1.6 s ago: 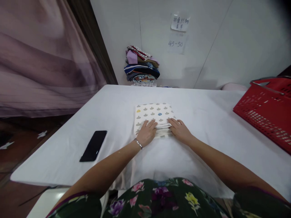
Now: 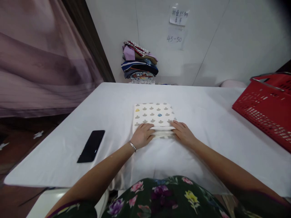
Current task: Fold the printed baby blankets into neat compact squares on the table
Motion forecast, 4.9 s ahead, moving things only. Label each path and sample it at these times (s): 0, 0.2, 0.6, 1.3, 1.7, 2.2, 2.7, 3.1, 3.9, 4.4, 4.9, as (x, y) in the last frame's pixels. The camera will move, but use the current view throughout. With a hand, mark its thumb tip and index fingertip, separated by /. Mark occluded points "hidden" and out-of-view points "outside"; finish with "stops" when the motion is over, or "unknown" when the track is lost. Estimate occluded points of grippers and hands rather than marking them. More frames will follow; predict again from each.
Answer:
left hand: (154, 135)/(155, 133) (154, 135)/(156, 132) (171, 134)/(172, 132) (173, 133)/(174, 134) (175, 134)/(174, 134) (145, 137)/(148, 130) (136, 139)/(137, 132) (141, 127)/(140, 119) (150, 118)/(146, 111) (138, 111)/(137, 108) (136, 108)/(138, 103)
right hand: (176, 132)/(173, 132) (176, 133)/(172, 133) (185, 132)/(184, 126) (180, 136)/(177, 127) (177, 137)/(176, 126) (177, 135)/(175, 128) (178, 137)/(176, 128) (163, 124)/(163, 114) (159, 111)/(162, 104) (161, 112)/(163, 106) (161, 113)/(164, 106)

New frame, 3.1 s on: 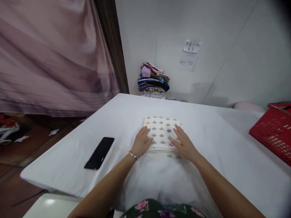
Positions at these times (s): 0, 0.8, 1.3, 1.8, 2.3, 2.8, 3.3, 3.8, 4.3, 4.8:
left hand: (151, 139)/(151, 131) (160, 132)/(156, 124) (149, 123)/(147, 120) (147, 120)/(149, 115) (147, 118)/(148, 116) (145, 131)/(144, 131) (150, 138)/(146, 136) (148, 138)/(142, 135) (151, 135)/(149, 140) (152, 135)/(149, 137)
right hand: (173, 140)/(174, 129) (169, 126)/(172, 119) (170, 127)/(173, 121) (171, 127)/(173, 121) unknown

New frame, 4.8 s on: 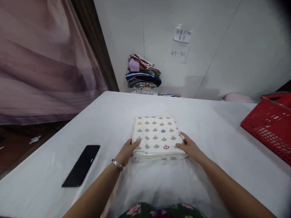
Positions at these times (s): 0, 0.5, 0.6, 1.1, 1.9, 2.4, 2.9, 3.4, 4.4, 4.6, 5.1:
white printed baby blanket: (157, 136) (170, 142) (171, 142) (169, 143) (168, 143) (169, 142) (168, 144) (170, 143) (155, 95) (151, 112) (153, 136)
left hand: (142, 140)/(140, 141) (147, 147)/(144, 149) (144, 141)/(141, 142) (142, 131)/(144, 128) (142, 130)/(147, 128) (155, 138)/(154, 128) (153, 139)/(153, 130) (149, 129)/(147, 129) (130, 101)/(133, 87) (134, 132)/(140, 121) (140, 164)/(145, 152)
right hand: (178, 143)/(181, 132) (193, 140)/(193, 132) (190, 137)/(191, 129) (176, 128)/(177, 121) (176, 129)/(177, 122) (175, 128)/(177, 122) (171, 126)/(171, 119) (172, 121)/(174, 116) (179, 92)/(177, 73) (176, 118)/(170, 111) (179, 148)/(171, 143)

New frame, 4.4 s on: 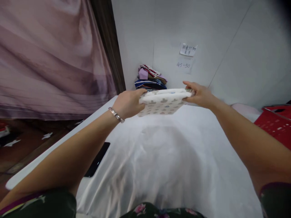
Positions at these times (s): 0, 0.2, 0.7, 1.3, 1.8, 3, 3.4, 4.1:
white printed baby blanket: (164, 101) (159, 115) (158, 138) (158, 140) (156, 140) (158, 139) stops
left hand: (143, 103)/(146, 93) (142, 131)/(149, 122) (145, 162)/(151, 151) (140, 149)/(140, 148) (137, 145)/(138, 144) (138, 135)/(138, 134) (140, 131)/(139, 135) (139, 142)/(137, 144)
right hand: (184, 99)/(183, 83) (181, 122)/(175, 116) (182, 151)/(175, 146) (151, 158)/(148, 150) (149, 152)/(146, 151) (149, 161)/(143, 155) stops

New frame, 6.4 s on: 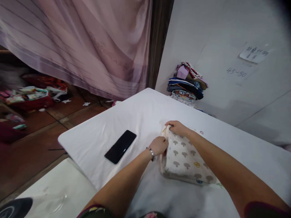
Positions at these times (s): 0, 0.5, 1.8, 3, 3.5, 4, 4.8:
left hand: (166, 143)/(167, 148) (169, 138)/(167, 147) (170, 143)/(166, 145) (167, 156)/(162, 143) (170, 165)/(165, 150) (170, 171)/(166, 154) (171, 172)/(170, 162)
right hand: (172, 129)/(164, 127) (170, 129)/(164, 126) (217, 184)/(215, 168) (223, 188)/(220, 176) (219, 186)/(219, 172) (222, 188)/(219, 172) (170, 138)/(170, 131)

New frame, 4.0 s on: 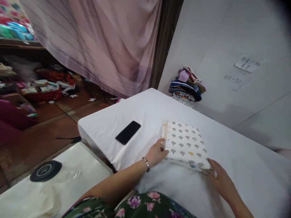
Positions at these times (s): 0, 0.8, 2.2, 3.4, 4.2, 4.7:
left hand: (168, 152)/(165, 140) (168, 152)/(168, 146) (158, 138)/(158, 137) (165, 138)/(164, 134) (165, 139)/(164, 139) (165, 141)/(164, 141)
right hand: (209, 169)/(208, 158) (169, 129)/(169, 124) (172, 152)/(173, 139) (169, 137)/(168, 138) (171, 137)/(168, 132) (170, 137)/(168, 133)

